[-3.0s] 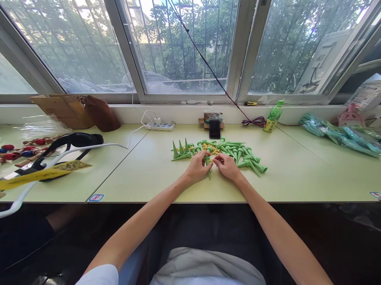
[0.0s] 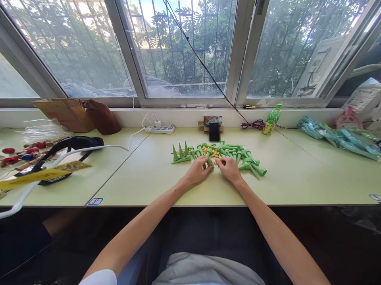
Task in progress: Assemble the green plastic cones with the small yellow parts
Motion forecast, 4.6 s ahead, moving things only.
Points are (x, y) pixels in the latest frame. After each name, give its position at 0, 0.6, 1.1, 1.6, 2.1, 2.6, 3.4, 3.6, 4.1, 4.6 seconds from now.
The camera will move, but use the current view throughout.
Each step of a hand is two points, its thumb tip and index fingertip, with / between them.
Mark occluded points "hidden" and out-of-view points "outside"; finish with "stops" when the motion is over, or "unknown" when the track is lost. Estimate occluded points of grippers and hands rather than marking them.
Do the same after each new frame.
green plastic cone: (210, 162) (210, 163) (209, 164) (174, 156) (165, 153) (170, 153) (170, 153) (172, 155) (175, 156) hidden
left hand: (213, 167)/(210, 167) (214, 168)/(208, 170) (212, 169)/(207, 171) (180, 163)/(174, 169) (170, 155)/(166, 161) (173, 159)/(172, 158) (173, 156)/(169, 154) (176, 159)/(171, 155) (182, 161)/(178, 158) (183, 160)/(175, 153)
right hand: (216, 159)/(221, 167) (217, 161)/(223, 169) (217, 163)/(220, 170) (215, 166)/(216, 172) stops

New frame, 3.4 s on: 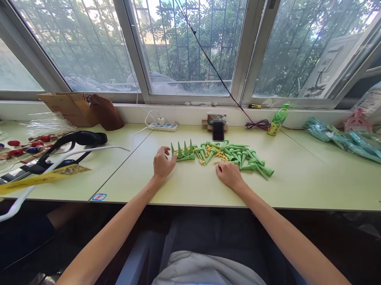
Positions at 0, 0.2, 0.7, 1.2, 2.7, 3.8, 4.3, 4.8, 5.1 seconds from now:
green plastic cone: (187, 158) (187, 158) (188, 159) (188, 160) (196, 162) (197, 164) (202, 148) (200, 145) (199, 143)
left hand: (176, 154)/(172, 152) (179, 157)/(174, 153) (184, 159)/(181, 155) (185, 158)/(178, 151) (191, 165)/(188, 165) (191, 166)/(193, 164) (205, 150)/(202, 155) (203, 146)/(199, 150) (202, 145)/(198, 147)
right hand: (218, 166)/(220, 172) (218, 166)/(220, 172) (218, 166)/(220, 172) (218, 166)/(219, 171) (214, 166)/(216, 172) (213, 166)/(216, 170) (210, 163)/(209, 164) (205, 155)/(205, 157) (205, 156)/(204, 158)

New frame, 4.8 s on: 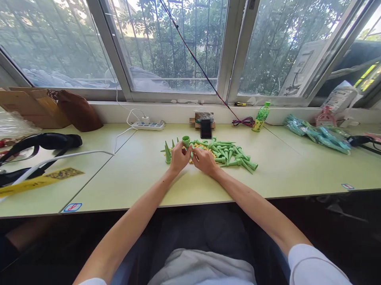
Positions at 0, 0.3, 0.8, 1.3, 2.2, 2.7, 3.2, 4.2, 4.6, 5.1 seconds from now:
green plastic cone: (186, 144) (184, 142) (185, 143) (183, 142) (189, 147) (191, 149) (192, 149) (191, 153) stops
left hand: (190, 146)/(186, 149) (189, 144)/(185, 146) (190, 146)/(186, 148) (189, 144)/(185, 142) (194, 151)/(192, 142) (195, 152)/(194, 146) (196, 152)/(194, 146) (194, 149)/(193, 146) stops
right hand: (193, 154)/(193, 156) (193, 155)/(191, 157) (189, 161)/(189, 161) (188, 159)/(189, 162) (203, 142)/(200, 147) (200, 145)/(200, 149) (200, 145)/(199, 150) (197, 148)/(198, 151) stops

